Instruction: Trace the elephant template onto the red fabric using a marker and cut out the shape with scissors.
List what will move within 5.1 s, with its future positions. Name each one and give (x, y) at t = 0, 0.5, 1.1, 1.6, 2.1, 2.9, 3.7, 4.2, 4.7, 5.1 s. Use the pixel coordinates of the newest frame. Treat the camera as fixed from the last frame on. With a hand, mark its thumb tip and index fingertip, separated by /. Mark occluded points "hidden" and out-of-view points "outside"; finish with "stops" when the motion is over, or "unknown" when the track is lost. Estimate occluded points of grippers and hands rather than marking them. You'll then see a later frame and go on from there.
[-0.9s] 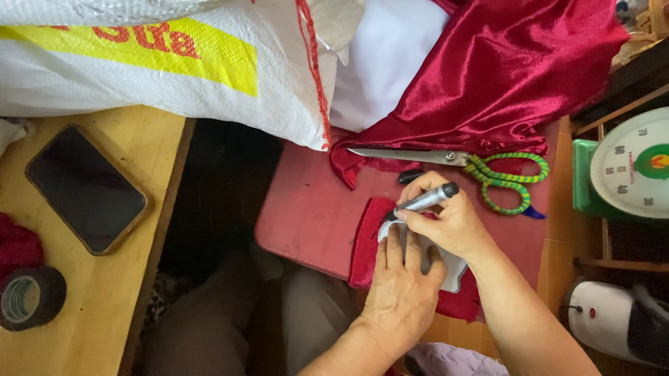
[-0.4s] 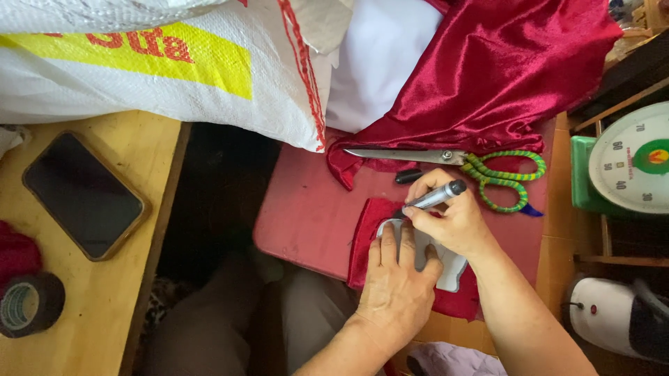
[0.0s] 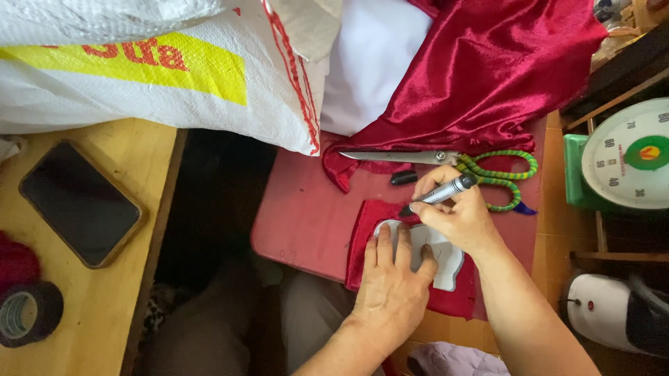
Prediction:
black and silver marker pen: (439, 194) (434, 199) (440, 209) (452, 210) (458, 218) (472, 238) (471, 255) (473, 249) (463, 252) (484, 256)
left hand: (423, 284)/(427, 253) (424, 283)/(427, 252) (423, 286)/(426, 252) (423, 286)/(426, 253) (423, 284)/(428, 252) (425, 280)/(429, 248) (435, 286)/(428, 245) stops
right hand: (413, 207)/(422, 198) (408, 210)/(417, 202) (416, 217)/(425, 209) (426, 219)/(435, 213) (432, 223)/(443, 215) (450, 236)/(466, 231) (456, 255)/(466, 247) (454, 250)/(467, 244) (450, 252)/(460, 244) (462, 250)/(479, 248)

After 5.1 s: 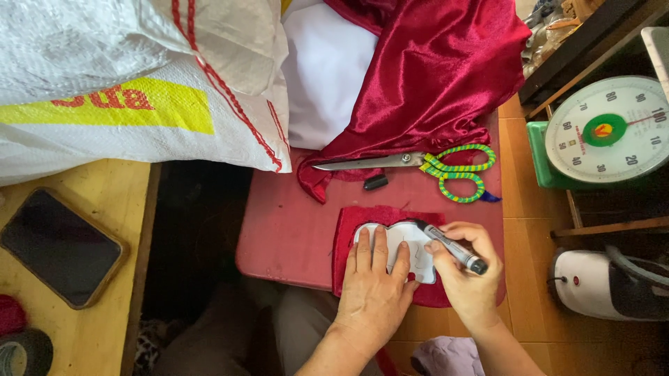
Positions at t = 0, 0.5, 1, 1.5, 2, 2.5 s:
black and silver marker pen: (452, 247) (489, 257) (480, 254) (490, 265) (495, 279) (496, 268)
left hand: (415, 280)/(404, 242) (406, 275)/(403, 242) (391, 278)/(410, 247) (392, 280)/(425, 257) (398, 278)/(425, 257) (410, 278)/(426, 256)
right hand: (432, 244)/(446, 240) (469, 252)/(480, 249) (460, 251)/(474, 248) (465, 258)/(483, 259) (464, 274)/(480, 272) (471, 262)/(487, 262)

